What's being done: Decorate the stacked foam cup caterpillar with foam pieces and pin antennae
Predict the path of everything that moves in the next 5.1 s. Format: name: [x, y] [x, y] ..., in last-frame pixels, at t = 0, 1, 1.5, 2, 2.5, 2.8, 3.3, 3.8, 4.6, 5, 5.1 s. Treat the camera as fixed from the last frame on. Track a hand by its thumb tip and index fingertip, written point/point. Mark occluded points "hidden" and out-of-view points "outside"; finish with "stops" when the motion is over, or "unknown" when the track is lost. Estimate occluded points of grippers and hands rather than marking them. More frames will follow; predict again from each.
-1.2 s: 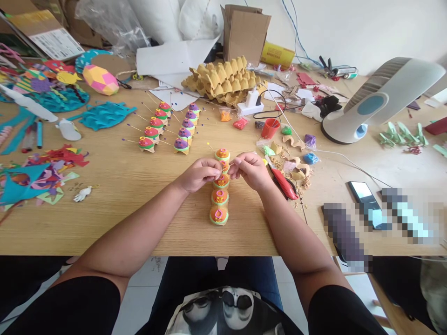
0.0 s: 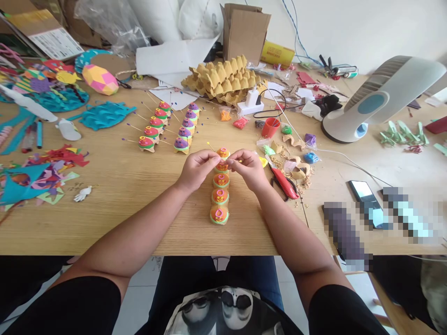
red utility knife: [283, 181] [283, 181] [281, 175] [275, 164] [248, 183] [248, 181] [249, 180] [249, 180] [264, 171] [248, 180] [249, 179]
left hand: [220, 158]/[221, 162] [225, 168]/[227, 173] [224, 169]/[222, 178] [226, 173]/[225, 182] [227, 176]/[224, 182] [226, 174]/[225, 180] [226, 173]/[220, 181] [226, 174]/[224, 182] stops
right hand: [227, 160]/[230, 162] [226, 161]/[228, 164] [273, 175]/[282, 171] [267, 169]/[267, 165] [238, 182]/[243, 181] [234, 182]/[244, 185] [239, 178]/[249, 182] [237, 180]/[246, 182] [250, 169]/[257, 178] [236, 180]/[244, 183] [237, 180]/[245, 183]

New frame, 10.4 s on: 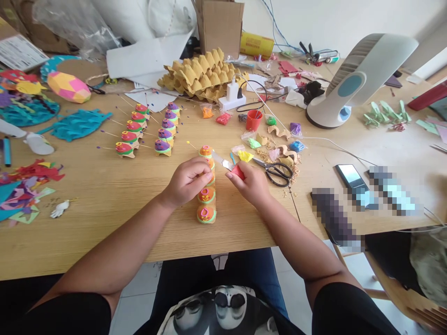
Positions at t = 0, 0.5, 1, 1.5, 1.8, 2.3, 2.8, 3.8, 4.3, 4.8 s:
red utility knife: [237, 171] [233, 176] [234, 175] [246, 163] [233, 176] [252, 161] [258, 163] [269, 171] stops
thin wooden toothpick: hidden hidden hidden hidden hidden hidden [216, 170] [233, 162] [221, 143] [217, 146]
left hand: [211, 173]/[208, 183] [210, 172]/[210, 181] [212, 174]/[210, 182] [212, 173]/[209, 184] [212, 173]/[213, 182] [210, 172]/[206, 184] [214, 175]/[209, 183] [168, 145]/[179, 141] [180, 147]/[184, 141] [184, 149]/[188, 143]
right hand: [225, 173]/[236, 177] [221, 178]/[233, 181] [222, 177]/[233, 179] [234, 164]/[243, 172] [222, 179]/[232, 179] [239, 161]/[247, 169] [253, 164]/[258, 158] [233, 163]/[230, 165] [225, 142]/[221, 138] [219, 144]/[215, 143]

